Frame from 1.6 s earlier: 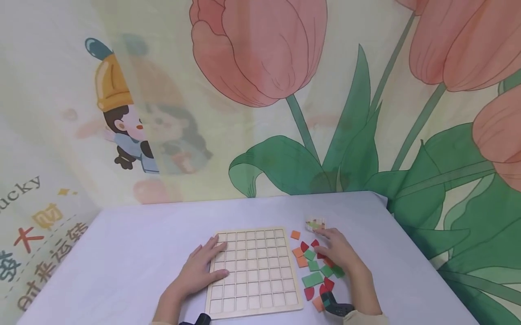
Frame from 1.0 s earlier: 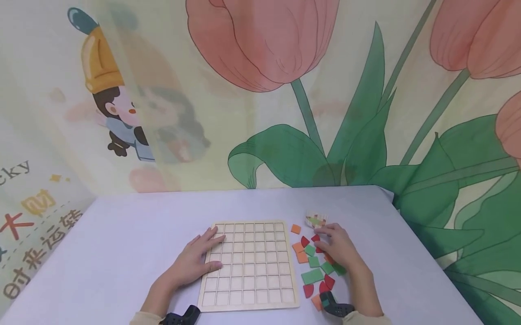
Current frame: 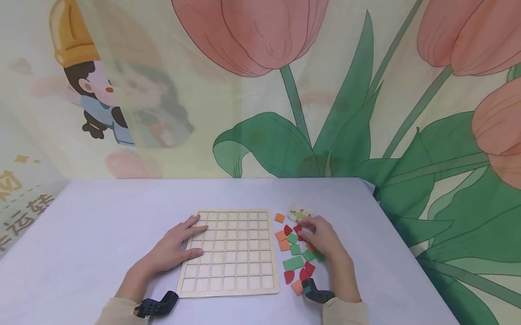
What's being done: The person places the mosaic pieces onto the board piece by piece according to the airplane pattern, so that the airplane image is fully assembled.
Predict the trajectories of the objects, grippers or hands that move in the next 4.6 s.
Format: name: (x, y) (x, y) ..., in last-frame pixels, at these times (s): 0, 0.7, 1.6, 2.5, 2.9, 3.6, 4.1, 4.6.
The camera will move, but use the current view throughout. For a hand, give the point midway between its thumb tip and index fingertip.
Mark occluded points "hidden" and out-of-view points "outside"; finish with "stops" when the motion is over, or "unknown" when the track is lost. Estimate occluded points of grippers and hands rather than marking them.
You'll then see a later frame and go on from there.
red quarter-circle mosaic piece: (298, 228) (302, 224) (302, 226) (302, 227) (303, 226) (294, 216) (288, 216) (268, 223)
right hand: (297, 230) (296, 230) (295, 230) (293, 229) (294, 227) (282, 218) (274, 218) (267, 223)

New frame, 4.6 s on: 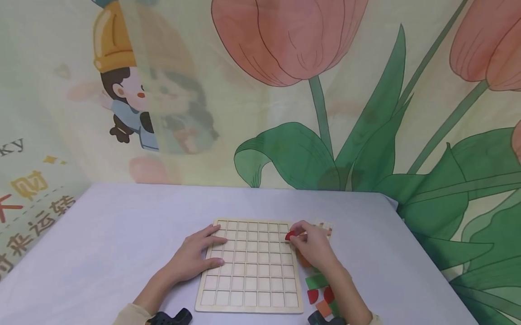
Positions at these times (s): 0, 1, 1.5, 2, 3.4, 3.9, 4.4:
red quarter-circle mosaic piece: (290, 236) (290, 237) (284, 245) stops
right hand: (289, 235) (284, 240) (281, 245) (280, 246) stops

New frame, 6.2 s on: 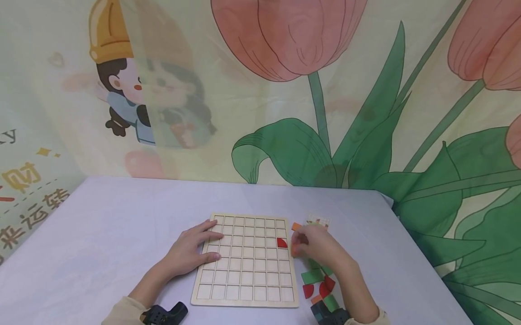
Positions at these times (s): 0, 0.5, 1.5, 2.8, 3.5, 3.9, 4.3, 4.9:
orange square mosaic piece: (296, 251) (283, 253) stops
right hand: (290, 251) (282, 252) (281, 255) (280, 254) (287, 247) (289, 247) stops

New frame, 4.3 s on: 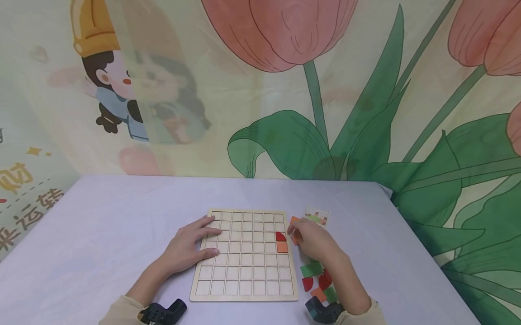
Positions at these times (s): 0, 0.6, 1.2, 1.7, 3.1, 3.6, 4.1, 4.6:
right hand: (291, 239) (289, 238) (291, 238) (292, 241) (306, 238) (302, 237) stops

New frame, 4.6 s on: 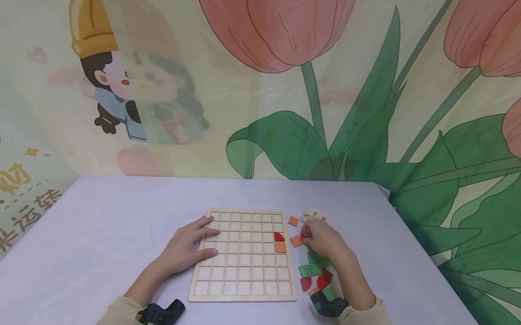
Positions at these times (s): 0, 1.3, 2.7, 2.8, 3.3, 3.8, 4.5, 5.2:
red quarter-circle mosaic piece: (305, 234) (298, 228) (289, 245) (287, 248) (283, 259) stops
right hand: (300, 241) (294, 233) (283, 247) (283, 250) (280, 258) (280, 260) (279, 256) (276, 247)

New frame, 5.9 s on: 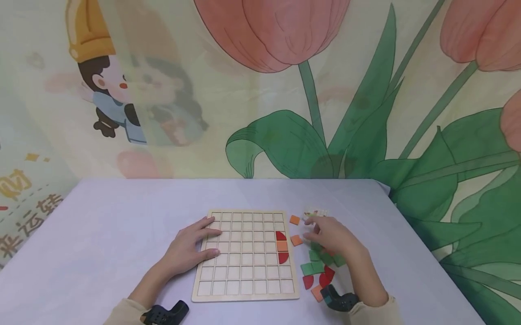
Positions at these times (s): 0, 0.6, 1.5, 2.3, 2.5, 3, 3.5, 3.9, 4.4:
right hand: (303, 233) (330, 201) (321, 229) (310, 239) (304, 237) (296, 241) (294, 240) (295, 241) (288, 235)

